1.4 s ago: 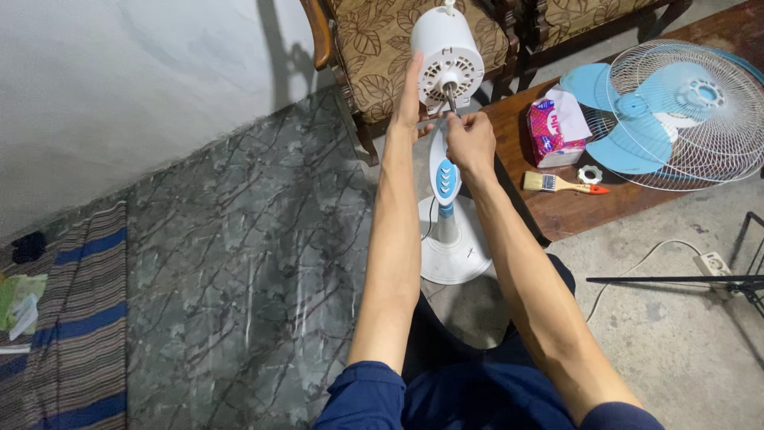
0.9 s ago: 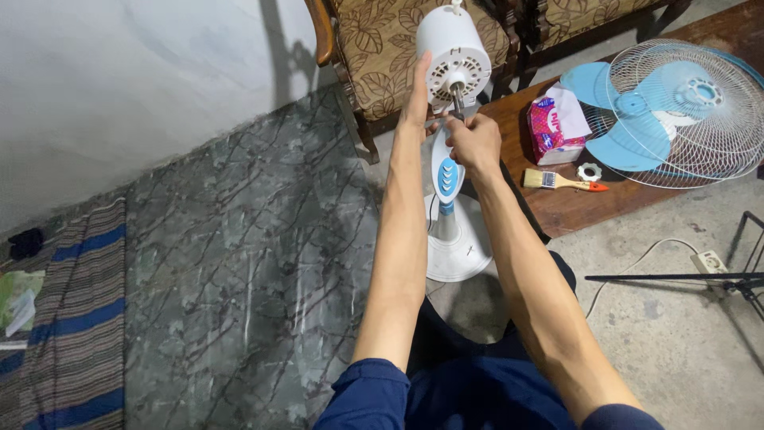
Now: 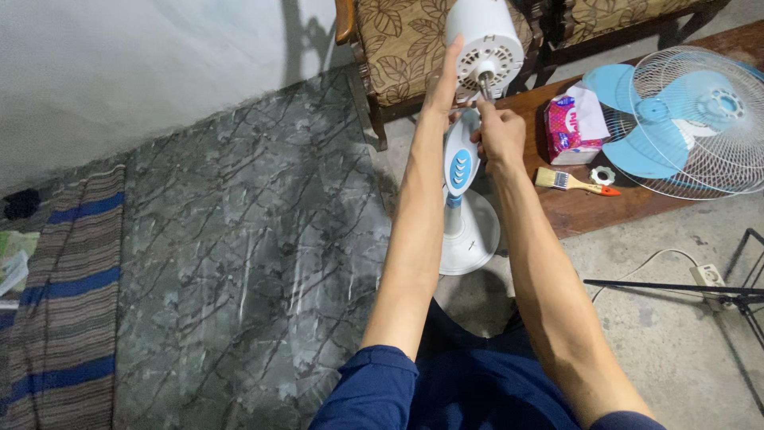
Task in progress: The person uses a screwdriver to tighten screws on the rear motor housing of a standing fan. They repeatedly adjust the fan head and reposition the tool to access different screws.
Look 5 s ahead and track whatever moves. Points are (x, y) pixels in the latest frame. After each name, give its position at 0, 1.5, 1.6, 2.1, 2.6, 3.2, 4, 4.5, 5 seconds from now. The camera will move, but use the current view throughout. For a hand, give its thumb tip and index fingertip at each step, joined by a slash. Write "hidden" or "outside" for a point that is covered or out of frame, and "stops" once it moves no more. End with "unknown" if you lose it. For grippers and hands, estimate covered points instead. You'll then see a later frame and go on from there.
left hand: (455, 39)/(472, 54) (458, 40)/(475, 60) (458, 42)/(475, 59) (458, 42)/(470, 54) (459, 40)/(473, 58) (465, 38)/(473, 60) (469, 40)/(479, 72) stops
right hand: (483, 101)/(478, 121) (487, 103)/(487, 119) (493, 102)/(480, 121) (483, 107)/(491, 121) (490, 103)/(474, 123) (472, 115)/(478, 128) (482, 112)/(498, 119) (484, 112)/(488, 124) (490, 103)/(483, 116)

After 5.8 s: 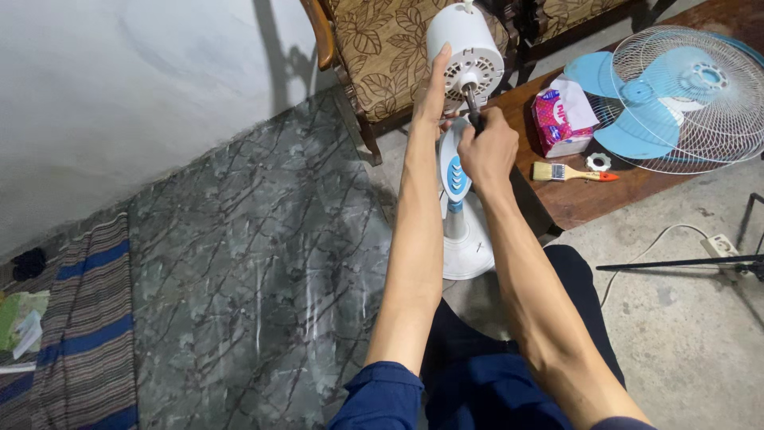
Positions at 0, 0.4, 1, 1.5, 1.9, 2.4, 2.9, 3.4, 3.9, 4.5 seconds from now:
right hand: (469, 124)/(480, 120) (470, 109)/(460, 118) (472, 116)/(465, 126) (475, 110)/(470, 122) (464, 127)/(473, 129) (466, 126)/(475, 122) (462, 124)/(466, 119) (470, 119)/(458, 123) stops

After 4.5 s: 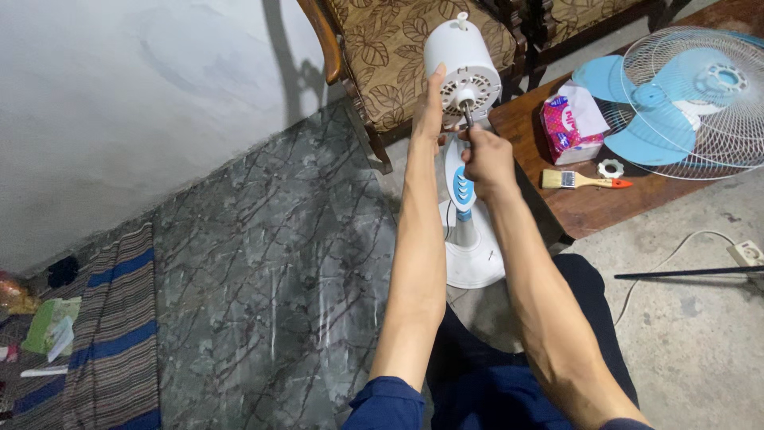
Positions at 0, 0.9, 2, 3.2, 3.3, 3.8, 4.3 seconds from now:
black-handled screwdriver: (470, 127) (470, 129) (472, 128) (485, 125) (492, 123) (540, 112) (631, 152)
left hand: (440, 67)/(458, 81) (441, 71)/(457, 90) (438, 69)/(458, 92) (426, 63)/(434, 86) (425, 63)/(427, 87) (512, 62)/(502, 66) (598, 152)/(592, 153)
right hand: (471, 125)/(464, 134) (475, 133)/(467, 140) (466, 131)/(468, 123) (492, 128)/(479, 129) (499, 124)/(485, 126) (538, 120)/(537, 112) (613, 153)/(620, 161)

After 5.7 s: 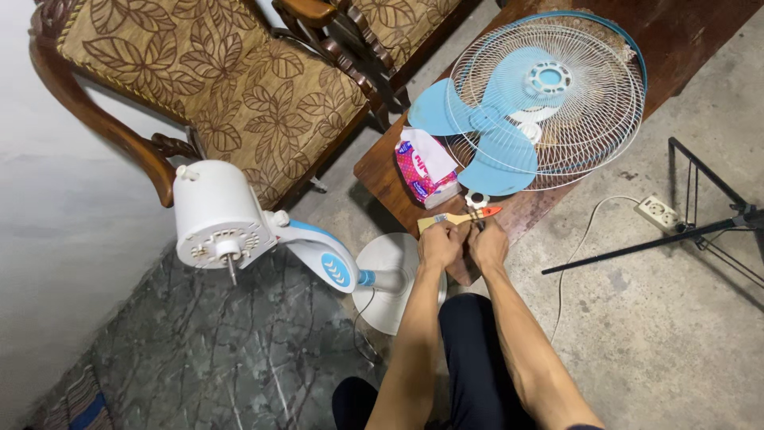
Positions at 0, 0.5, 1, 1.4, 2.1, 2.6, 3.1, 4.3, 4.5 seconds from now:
black-handled screwdriver: (479, 222) (437, 217) (355, 274) (301, 291) (279, 311) (282, 302) (269, 302) (267, 270) (264, 269)
left hand: (455, 229)/(454, 228) (431, 194)/(436, 197) (345, 221)/(354, 230) (293, 249)/(305, 253) (249, 261)/(265, 257) (258, 260)/(271, 256) (262, 253)/(275, 254) (265, 219)/(274, 219) (263, 217)/(272, 213)
right hand: (474, 226)/(481, 222) (428, 220)/(434, 212) (339, 270)/(340, 259) (300, 292)/(289, 283) (275, 323)/(273, 296) (281, 314)/(278, 286) (281, 315)/(270, 293) (267, 285)/(283, 276) (262, 279)/(278, 276)

